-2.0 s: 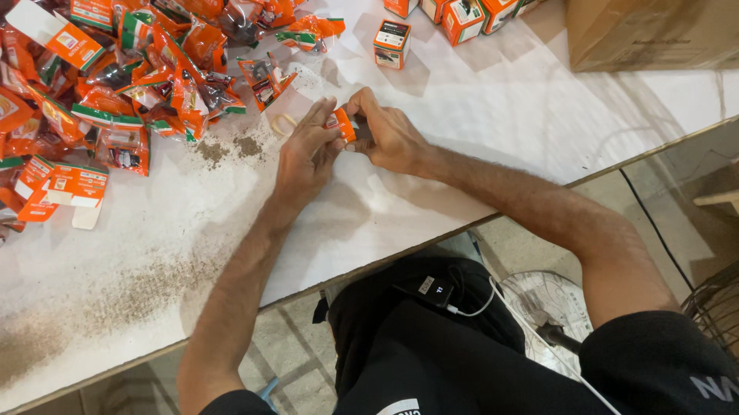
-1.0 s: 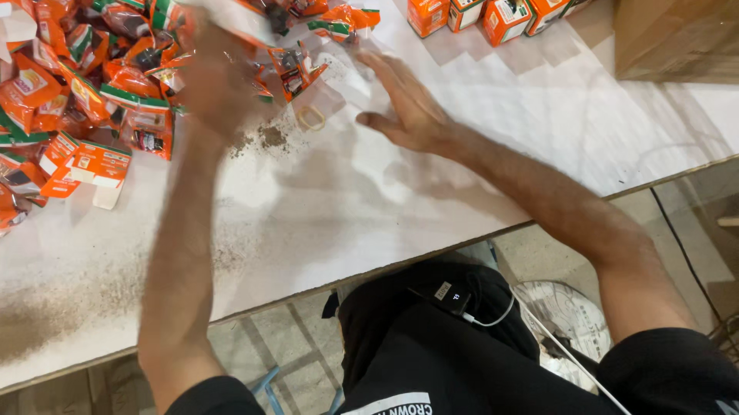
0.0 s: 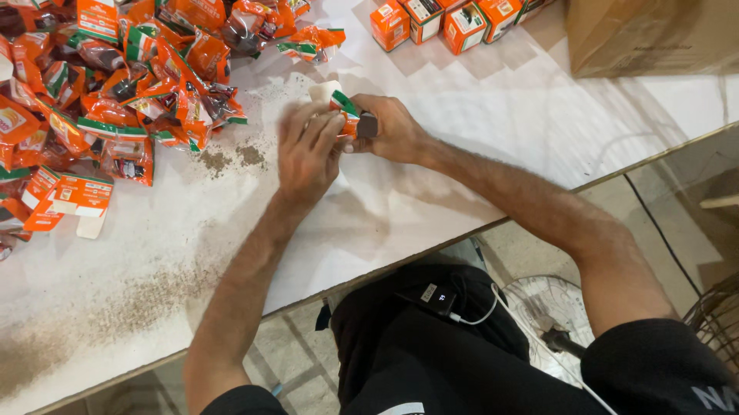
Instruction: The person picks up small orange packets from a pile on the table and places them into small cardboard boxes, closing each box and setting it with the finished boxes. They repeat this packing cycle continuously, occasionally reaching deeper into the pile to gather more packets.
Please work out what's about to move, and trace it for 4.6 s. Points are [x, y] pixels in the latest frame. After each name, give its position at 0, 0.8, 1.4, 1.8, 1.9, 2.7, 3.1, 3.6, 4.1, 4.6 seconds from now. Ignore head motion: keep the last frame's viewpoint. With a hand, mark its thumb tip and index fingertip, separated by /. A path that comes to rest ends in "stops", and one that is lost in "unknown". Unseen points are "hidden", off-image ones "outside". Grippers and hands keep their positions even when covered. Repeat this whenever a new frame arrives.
small orange cardboard box: [358, 126] [344, 133] [350, 130] [349, 127] [351, 127] [340, 125] [393, 43] stops
small orange cardboard box: [82, 197] [82, 197] [82, 197] [82, 197] [82, 197] [82, 197] [92, 178] [360, 95] [350, 121] [352, 138]
orange and green plastic packet: [312, 43] [312, 43] [312, 43] [312, 43] [312, 43] [312, 43] [312, 43] [330, 37] [303, 123] [340, 133]
left hand: [347, 134]/[341, 115] [326, 121]/[319, 121] [326, 125]/[335, 108] [340, 138]/[336, 127] [339, 139]/[337, 131] [320, 161]/[317, 140] [123, 190]/[73, 179] [309, 68]/[339, 27] [316, 125]/[297, 109] [340, 139]/[335, 118]
right hand: [343, 153]/[347, 115] [347, 149]/[334, 108] [343, 151]/[351, 115] [343, 148]/[355, 113] [345, 150]/[352, 116] [359, 134]/[348, 120] [343, 127]/[343, 79] [363, 112]/[369, 76] [349, 148]/[345, 109] [344, 162]/[336, 121]

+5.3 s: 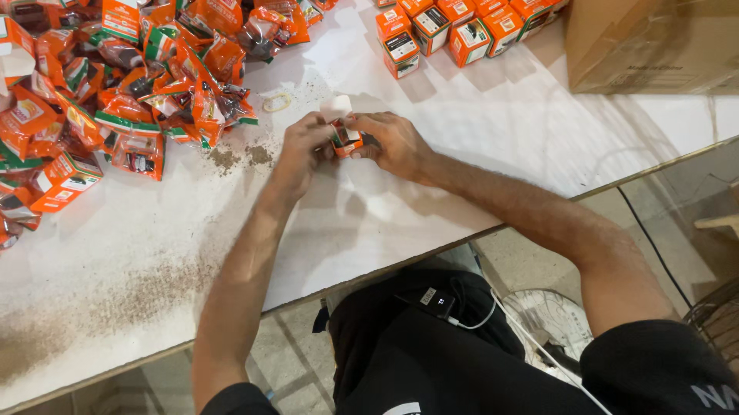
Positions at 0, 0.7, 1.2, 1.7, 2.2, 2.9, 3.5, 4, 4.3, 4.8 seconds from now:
small orange cardboard box: [14, 60] [14, 60] [14, 60] [197, 100] [345, 132] [355, 143] [343, 145] stops
orange and green plastic packet: [208, 114] [208, 114] [208, 114] [208, 114] [207, 106] [337, 141] [333, 138] hidden hidden hidden
left hand: [334, 129]/[342, 125] [346, 149]/[345, 131] [303, 148]/[292, 119] unknown
right hand: [351, 157]/[344, 121] [349, 156]/[363, 115] [359, 130]/[359, 110] [339, 134]/[338, 76] [341, 156]/[344, 112] [344, 168]/[341, 127] [343, 170]/[343, 121] [349, 160]/[338, 135] [346, 160]/[350, 127] [352, 158]/[345, 136]

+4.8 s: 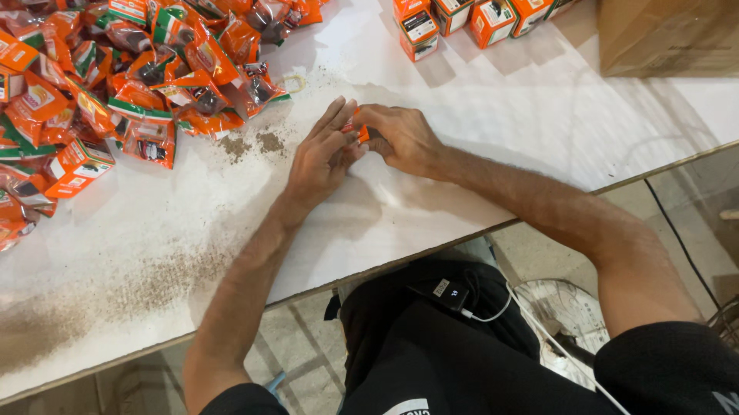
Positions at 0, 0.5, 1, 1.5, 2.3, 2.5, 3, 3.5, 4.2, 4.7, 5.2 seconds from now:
small orange cardboard box: [359, 130] outside hidden hidden hidden hidden hidden hidden hidden hidden hidden
small orange cardboard box: [128, 10] outside [345, 116] [352, 124] [369, 127] [358, 125] [345, 129] [354, 123] [353, 125] hidden hidden
small orange cardboard box: [78, 168] [78, 168] [78, 168] [78, 168] [78, 168] [78, 168] [78, 168] [78, 168] [78, 168] [88, 152] [346, 130]
orange and green plastic packet: [256, 90] [256, 90] [256, 90] [283, 107] [357, 122] [345, 116] [338, 122] hidden hidden hidden hidden
left hand: [357, 146]/[355, 134] outside [331, 113]/[325, 101] [289, 119]/[280, 88] [355, 119]/[354, 121] [343, 124]/[337, 104] [338, 130]/[340, 114] [342, 120]/[344, 103] [359, 154]/[354, 135] [97, 153]/[31, 145] [279, 154]/[272, 101]
right hand: [366, 145]/[358, 123] [377, 63]/outside [344, 136]/[343, 81] [357, 149]/[351, 106] [356, 152]/[350, 106] [354, 150]/[350, 98] [366, 144]/[344, 111] [357, 144]/[361, 111] [370, 142]/[357, 128] [365, 93]/[381, 40] [352, 150]/[342, 103]

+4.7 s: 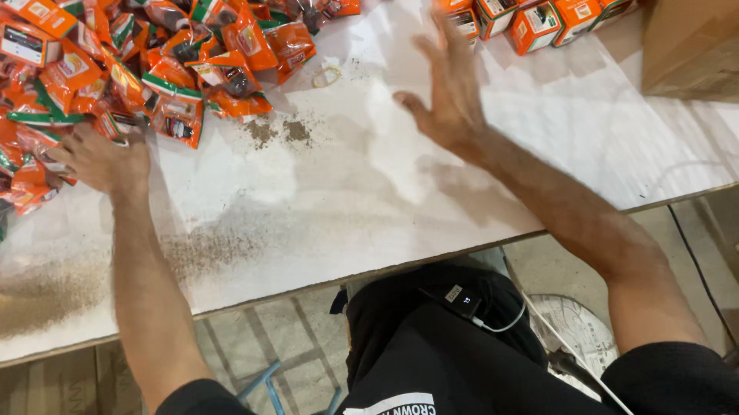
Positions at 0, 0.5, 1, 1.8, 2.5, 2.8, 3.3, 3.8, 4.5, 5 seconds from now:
small orange cardboard box: [115, 124] [374, 126] [349, 116] [371, 113] [377, 123] [366, 127] [363, 129] [371, 124] [371, 121] hidden
orange and green plastic packet: [225, 75] [225, 75] [228, 77] [359, 137] [370, 114] [363, 123] hidden hidden hidden hidden
left hand: [123, 126]/[61, 113] [303, 144]/[302, 90] [262, 131]/[247, 106] [354, 158]/[354, 124] [365, 120]/[360, 109] [352, 112]/[351, 98] [347, 115]/[346, 110] [364, 140]/[362, 120] [356, 141]/[356, 131] unknown
right hand: [398, 90]/[422, 37] [377, 146]/[373, 99] [359, 142]/[361, 100] [376, 140]/[363, 98] [372, 144]/[364, 100] [382, 142]/[371, 92] [380, 141]/[362, 116] [370, 140]/[378, 106] [376, 138]/[364, 89] [455, 19]/outside

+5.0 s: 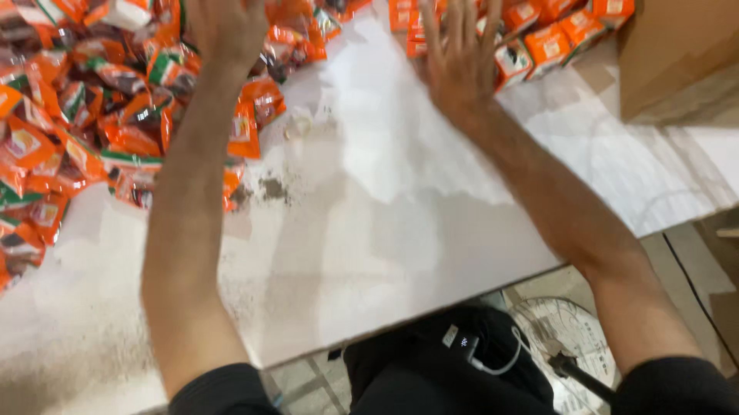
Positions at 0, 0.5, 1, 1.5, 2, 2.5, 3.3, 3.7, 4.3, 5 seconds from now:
small orange cardboard box: hidden [324, 11] [350, 126] [393, 120] [387, 142] [384, 161] [365, 167] [366, 167] [375, 164] [365, 165]
orange and green plastic packet: hidden [361, 24] [361, 24] [361, 24] [360, 77] [366, 165] [360, 155] hidden hidden hidden
right hand: [424, 55]/[430, 4] [386, 91]/[383, 46] [342, 111]/[324, 89] [386, 136]/[394, 102] [389, 165]/[390, 122] [368, 187]/[363, 148] [374, 184]/[363, 146] [374, 184]/[362, 156] [368, 183]/[377, 149] [374, 184]/[367, 154]

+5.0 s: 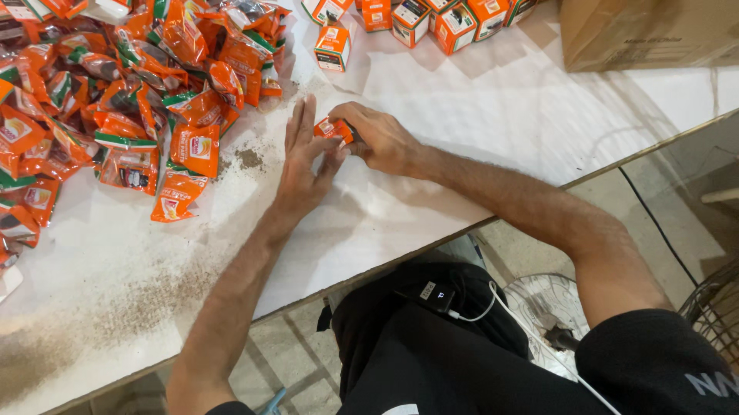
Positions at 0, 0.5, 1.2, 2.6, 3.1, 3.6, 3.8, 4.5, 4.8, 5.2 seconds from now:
small orange cardboard box: [333, 46] [348, 51] [335, 124] [329, 132] [336, 133] [342, 129] [338, 136] hidden hidden hidden
small orange cardboard box: [326, 8] [326, 8] [326, 8] [326, 8] [326, 8] [326, 8] [326, 8] [314, 12] [340, 108] [330, 124]
orange and green plastic packet: [226, 83] [226, 83] [213, 74] [326, 120] hidden hidden hidden hidden hidden hidden
left hand: [340, 152]/[337, 143] [364, 71]/[342, 36] [217, 85]/[206, 67] [320, 123]/[319, 104] [323, 124]/[326, 108] [339, 145]/[335, 133] [335, 147]/[332, 133] [337, 27]/outside [292, 149]/[293, 119] [241, 96]/[190, 45]
right hand: [346, 151]/[335, 119] [364, 81]/[377, 54] [342, 150]/[336, 109] [351, 148]/[324, 115] [340, 148]/[344, 127] [340, 148]/[345, 115] [346, 149]/[330, 120] [357, 99]/[364, 57] [339, 137]/[338, 93] [333, 146]/[336, 108]

